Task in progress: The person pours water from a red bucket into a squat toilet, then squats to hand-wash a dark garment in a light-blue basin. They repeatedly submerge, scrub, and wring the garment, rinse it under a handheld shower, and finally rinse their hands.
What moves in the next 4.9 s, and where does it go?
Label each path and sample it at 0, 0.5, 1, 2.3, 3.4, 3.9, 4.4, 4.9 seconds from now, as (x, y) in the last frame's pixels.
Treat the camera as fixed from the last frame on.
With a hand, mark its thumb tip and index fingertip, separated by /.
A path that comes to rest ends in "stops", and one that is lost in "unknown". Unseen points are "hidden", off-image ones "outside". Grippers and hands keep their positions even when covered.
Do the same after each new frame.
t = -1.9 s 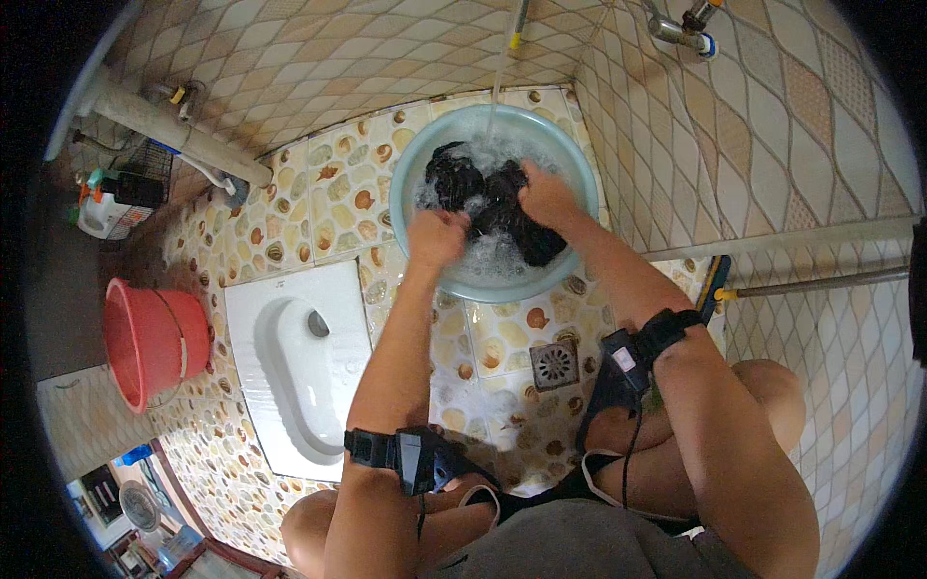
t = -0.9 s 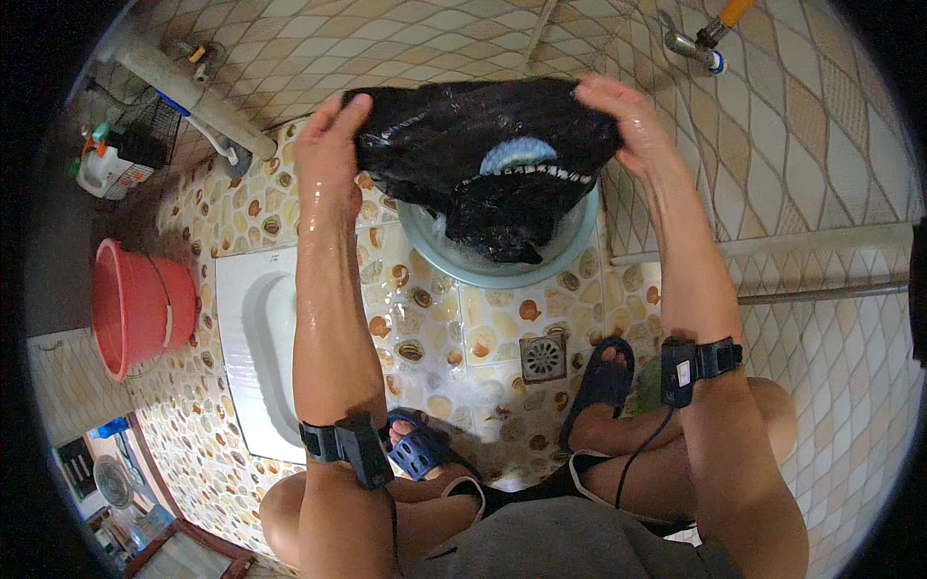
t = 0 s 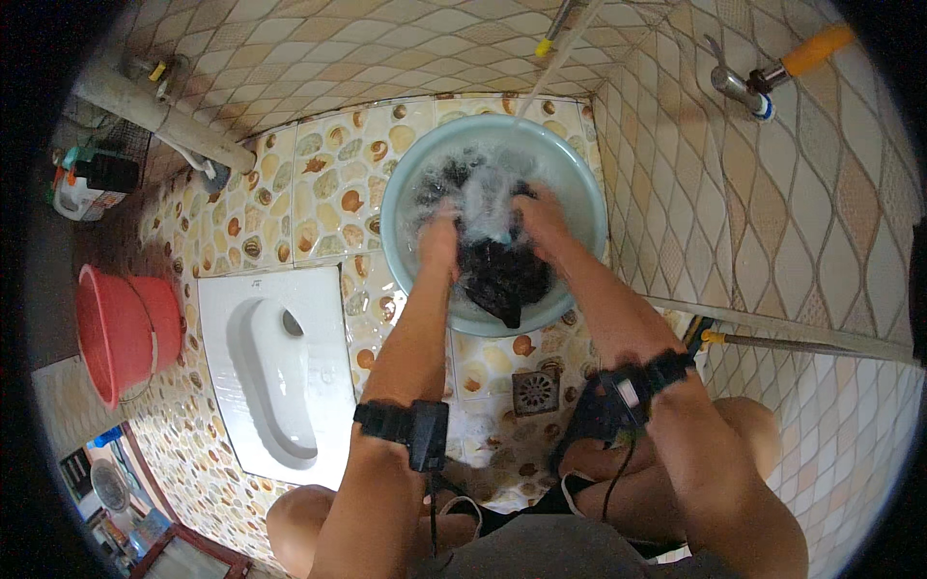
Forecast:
black printed garment: (494, 243) (493, 247) (488, 231) (467, 222) (464, 227) (460, 216) (500, 250) (466, 231)
left hand: (464, 199)/(464, 205) (459, 207)/(479, 207) (446, 195)/(434, 195) (431, 202)/(460, 200) (419, 204)/(454, 192) (431, 203)/(448, 198) (473, 244)/(450, 222) (412, 182)/(451, 186)
right hand: (505, 203)/(508, 183) (466, 198)/(483, 189) (511, 179)/(532, 182) (436, 259)/(454, 249) (417, 296)/(423, 260) (420, 259)/(440, 253) (505, 209)/(523, 173) (425, 265)/(445, 237)

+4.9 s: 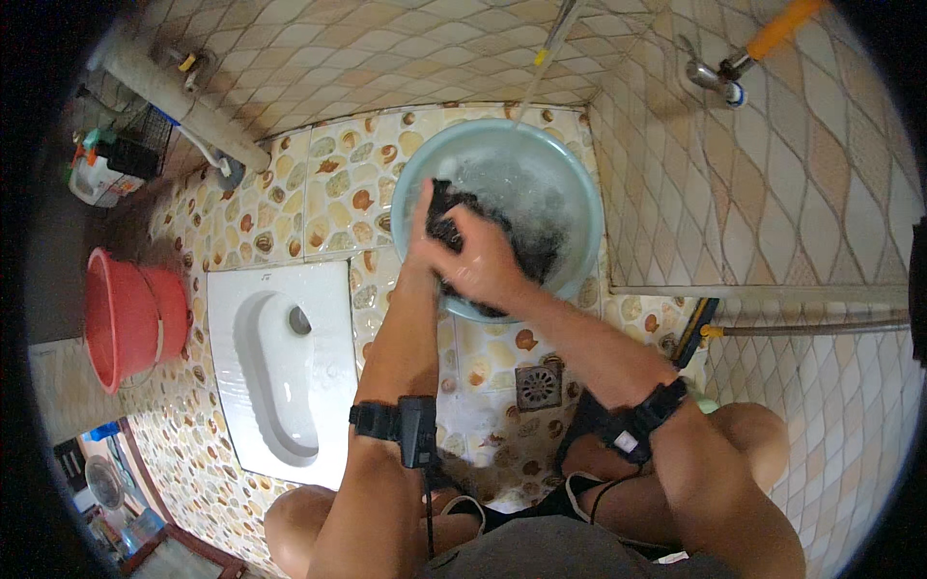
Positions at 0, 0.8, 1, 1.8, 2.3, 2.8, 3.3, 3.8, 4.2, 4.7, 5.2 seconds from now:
black printed garment: (471, 224) (512, 240) (507, 250) (489, 250) (503, 232) (497, 246) (486, 247) (506, 217) (514, 235) (506, 190) (470, 219)
left hand: (421, 179)/(456, 185) (476, 208)/(456, 211) (477, 228)/(455, 224) (449, 196)/(470, 199) (469, 196)/(440, 190) (432, 195)/(461, 202) (439, 187)/(459, 190) (490, 225)/(457, 193) (500, 233)/(484, 219) (451, 219)/(539, 209) (479, 220)/(487, 207)
right hand: (432, 253)/(451, 229) (509, 182)/(526, 151) (500, 220)/(512, 183) (458, 185)/(473, 183) (504, 185)/(520, 166) (474, 206)/(483, 181) (457, 189)/(471, 187) (513, 185)/(519, 162) (496, 184)/(506, 178) (587, 143)/(558, 129) (473, 216)/(488, 195)

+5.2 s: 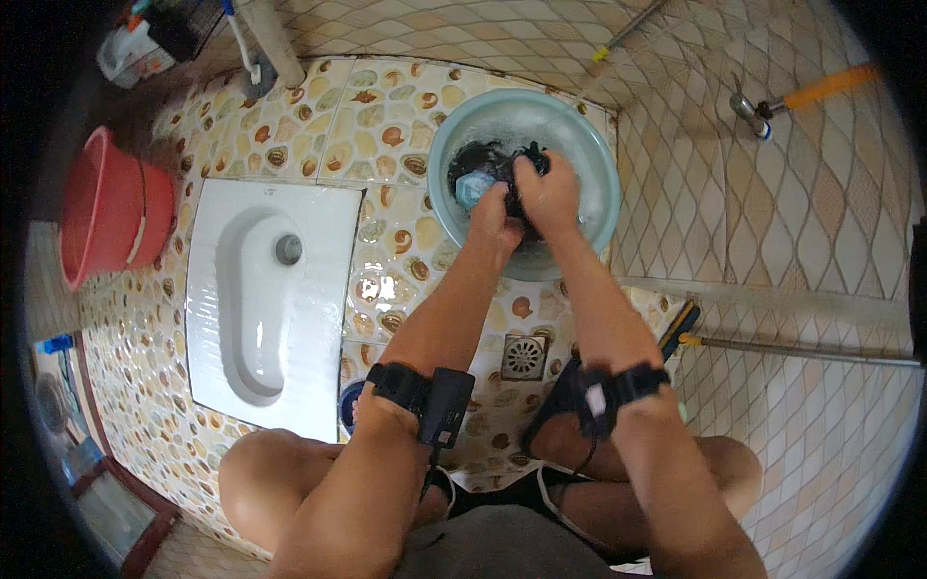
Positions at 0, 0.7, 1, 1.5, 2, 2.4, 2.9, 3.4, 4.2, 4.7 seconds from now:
black printed garment: (503, 177) (515, 196) (529, 192) (504, 174) (524, 189) (527, 192) (510, 178) (516, 185) (510, 171) (520, 185)
left hand: (508, 181)/(517, 172) (504, 178)/(489, 194) (492, 157)/(513, 179) (503, 170)/(513, 164) (509, 170)/(498, 180) (498, 170)/(517, 178) (500, 170)/(514, 166) (511, 179)/(498, 185) (513, 164)/(521, 161) (512, 164)/(515, 170)
right hand: (513, 171)/(528, 157) (539, 185)/(563, 181) (555, 155)/(558, 156) (514, 156)/(532, 147) (553, 164)/(568, 171) (552, 164)/(548, 160) (520, 152)/(532, 153) (548, 171)/(562, 171) (512, 169)/(533, 157) (539, 157)/(558, 162)

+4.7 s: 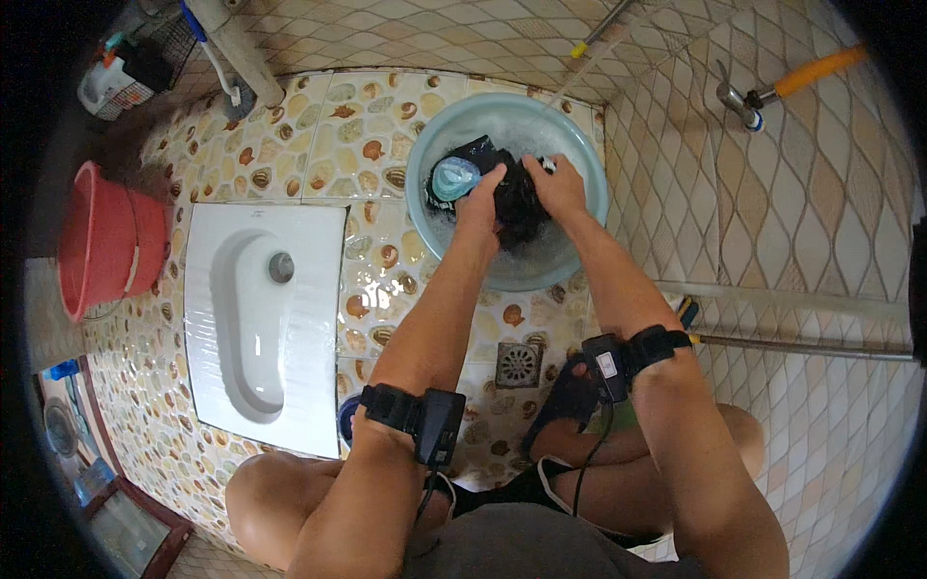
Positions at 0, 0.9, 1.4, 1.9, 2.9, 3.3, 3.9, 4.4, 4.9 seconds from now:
black printed garment: (504, 191) (507, 177) (497, 158) (505, 199) (514, 192) (514, 196) (501, 202) (487, 199) (500, 203)
left hand: (493, 171)/(498, 176) (495, 162)/(503, 161) (553, 134)/(555, 156) (461, 169)/(472, 171) (487, 148)/(497, 149) (493, 157)/(491, 162) (471, 155)/(492, 156) (466, 154)/(481, 148) (475, 154)/(479, 161)
right hand: (522, 162)/(543, 164) (531, 171)/(550, 171) (532, 189)/(535, 158) (524, 201)/(537, 186) (520, 158)/(527, 159) (525, 149)/(534, 155) (530, 184)/(520, 150) (472, 175)/(484, 166) (500, 164)/(507, 163)

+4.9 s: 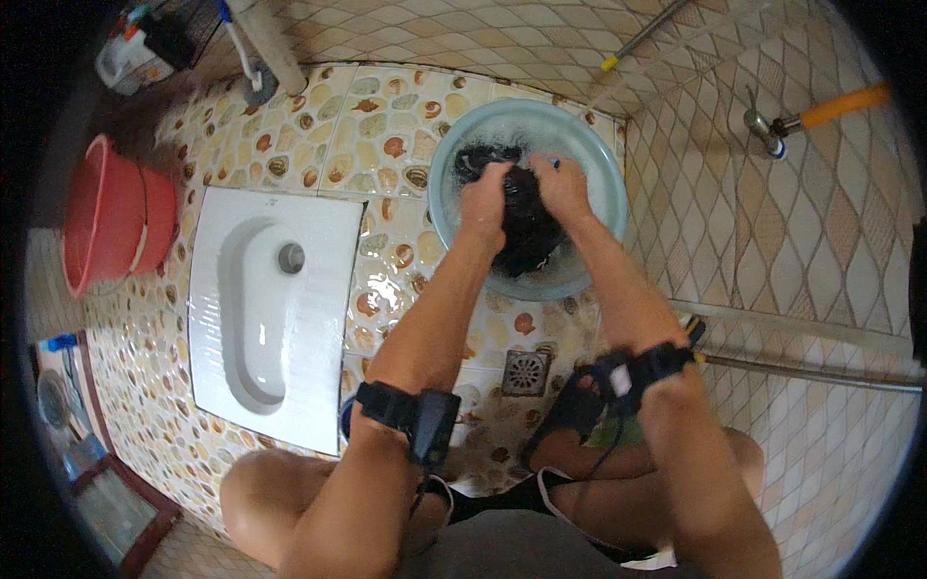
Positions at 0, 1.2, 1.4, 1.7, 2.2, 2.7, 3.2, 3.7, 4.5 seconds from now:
black printed garment: (520, 210) (492, 198) (511, 206) (510, 204) (522, 216) (513, 207) (550, 192) (522, 179) (520, 197)
left hand: (500, 159)/(502, 166) (487, 157)/(502, 155) (478, 160)/(496, 160) (490, 157)/(502, 161) (503, 169)/(506, 173) (500, 147)/(512, 149) (536, 165)/(523, 174) (500, 150)/(530, 149) (515, 180)/(516, 177)
right hand: (523, 172)/(529, 171) (495, 178)/(504, 175) (511, 152)/(520, 158) (523, 160)/(527, 166) (540, 193)/(550, 180) (544, 162)/(550, 169) (606, 120)/(593, 125) (541, 200)/(545, 178) (557, 173)/(561, 182)

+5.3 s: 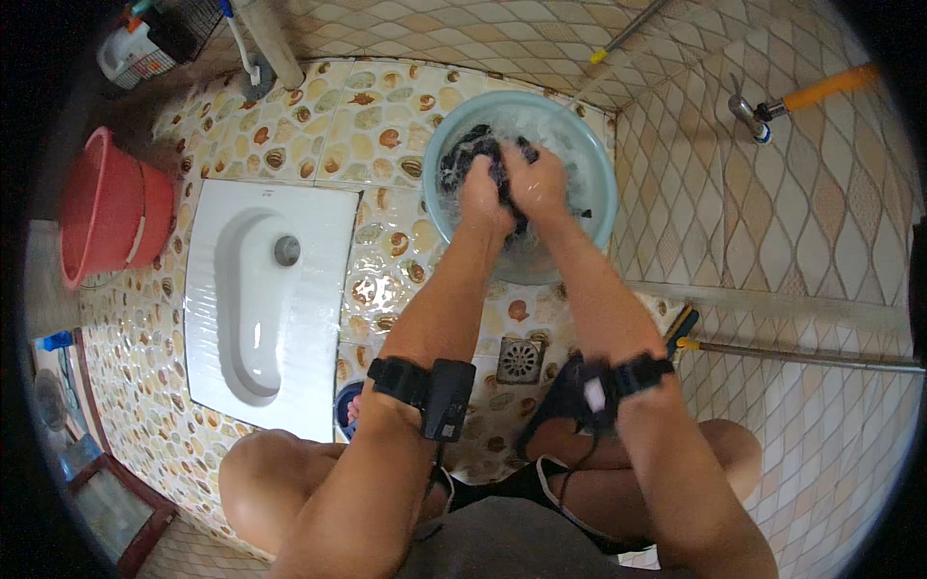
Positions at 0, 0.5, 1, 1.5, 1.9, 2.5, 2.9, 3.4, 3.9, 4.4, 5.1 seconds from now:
black printed garment: (494, 171) (510, 181) (518, 191) (493, 167) (510, 173) (496, 195) (520, 182) (530, 178) (526, 191) stops
metal tap handle: (737, 100) (737, 100) (737, 100) (737, 100) (737, 100) (737, 100) (737, 100) (737, 100) (716, 70) (725, 69) (740, 107)
left hand: (482, 154)/(501, 147) (495, 152)/(498, 155) (491, 154)/(502, 158) (492, 165)/(499, 162) (507, 171)/(499, 159) (482, 158)/(507, 162) (511, 162)/(513, 148) (515, 211)/(527, 199) (523, 232)/(522, 224) (499, 195)/(496, 175) (527, 139)/(523, 141)
right hand: (499, 146)/(513, 147) (532, 143)/(532, 153) (556, 163)/(547, 173) (502, 152)/(512, 154) (536, 139)/(545, 148) (502, 181)/(508, 167) (546, 142)/(560, 144) (569, 150)/(561, 139) (704, 76)/(706, 71) (710, 82)/(724, 86) (554, 176)/(541, 154)

